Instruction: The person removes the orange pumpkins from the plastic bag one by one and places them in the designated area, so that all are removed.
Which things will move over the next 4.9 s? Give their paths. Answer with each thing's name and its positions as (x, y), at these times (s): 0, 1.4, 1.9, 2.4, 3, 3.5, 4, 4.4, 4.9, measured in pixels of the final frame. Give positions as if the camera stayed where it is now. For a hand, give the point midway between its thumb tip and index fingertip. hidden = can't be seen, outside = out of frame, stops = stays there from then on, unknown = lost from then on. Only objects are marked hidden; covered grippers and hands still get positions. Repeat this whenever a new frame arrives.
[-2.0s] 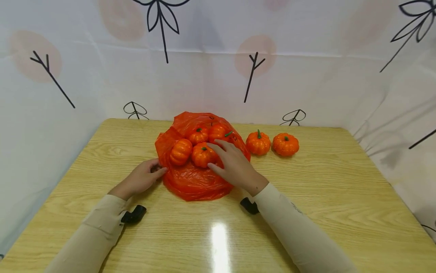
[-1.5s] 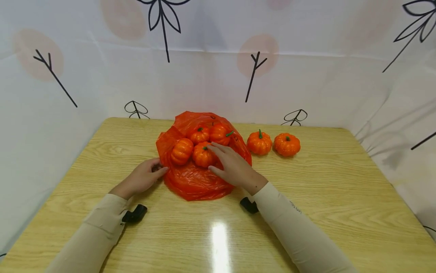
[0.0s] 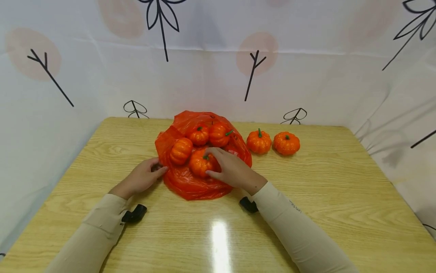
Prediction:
orange toy pumpkin: (202, 163) (216, 160) (223, 160) (224, 159) (230, 155) (236, 153) (242, 151) (248, 152) (257, 155)
right hand: (210, 164) (223, 161) (229, 162) (231, 161) (237, 157) (243, 153) (248, 151) (255, 154) (263, 156)

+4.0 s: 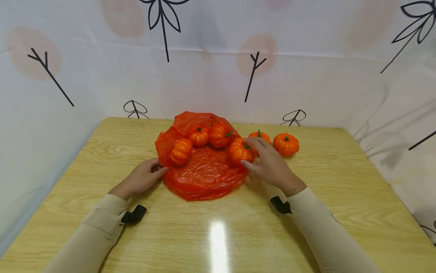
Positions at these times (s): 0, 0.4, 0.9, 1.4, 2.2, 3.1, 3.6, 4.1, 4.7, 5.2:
orange toy pumpkin: (242, 152) (248, 153) (257, 156) (259, 157) (261, 159) stops
right hand: (248, 152) (255, 155) (263, 157) (266, 157) stops

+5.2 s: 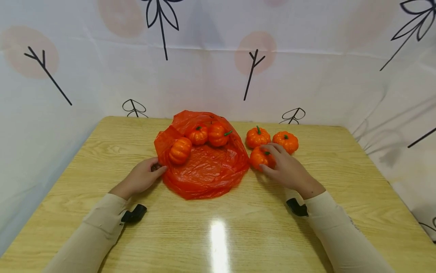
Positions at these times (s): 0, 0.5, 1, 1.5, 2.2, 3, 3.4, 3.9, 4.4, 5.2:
orange toy pumpkin: (181, 150) (181, 150) (181, 150) (181, 150) (181, 150) (181, 150) (179, 151) (181, 153) (188, 152) (203, 160)
right hand: (267, 157) (268, 152) (252, 150) (231, 152) (205, 152) (190, 147) (183, 148) (185, 153) (192, 150) (206, 160)

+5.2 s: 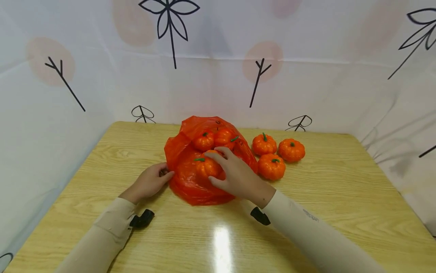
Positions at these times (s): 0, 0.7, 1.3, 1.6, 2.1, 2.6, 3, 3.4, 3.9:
orange toy pumpkin: (209, 166) (216, 171) (220, 174) (226, 174) (236, 176) (242, 177) (243, 178) (252, 178) (253, 180)
right hand: (212, 166) (218, 173) (223, 178) (229, 178) (237, 179) (244, 180) (246, 180) (254, 181) (256, 183)

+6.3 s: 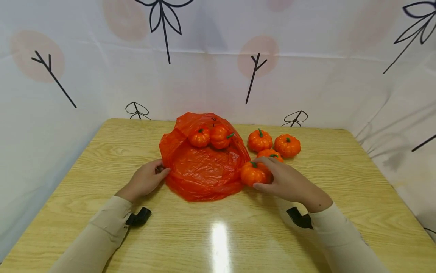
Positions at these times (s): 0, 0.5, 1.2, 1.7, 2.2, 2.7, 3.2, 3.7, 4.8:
orange toy pumpkin: (270, 161) (270, 161) (273, 159) (277, 157) (280, 154) (281, 151) stops
orange toy pumpkin: (255, 174) (261, 173) (267, 176) (275, 180) (282, 177) (285, 174) stops
squat orange toy pumpkin: (287, 146) (287, 146) (287, 146) (289, 144) (291, 140) (292, 138) stops
right hand: (259, 175) (266, 174) (271, 179) (279, 181) (288, 179) (292, 175) (292, 174) (291, 173) (276, 160)

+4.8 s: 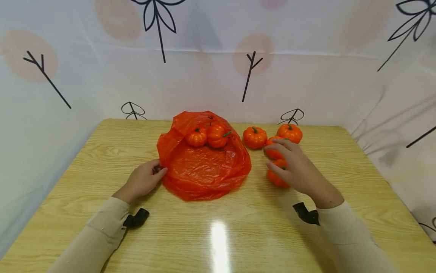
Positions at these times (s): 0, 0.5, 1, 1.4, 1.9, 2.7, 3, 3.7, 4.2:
right hand: (273, 158) (254, 157) (245, 160) (238, 161) (231, 160) (225, 147) (225, 140) (223, 136) (221, 137)

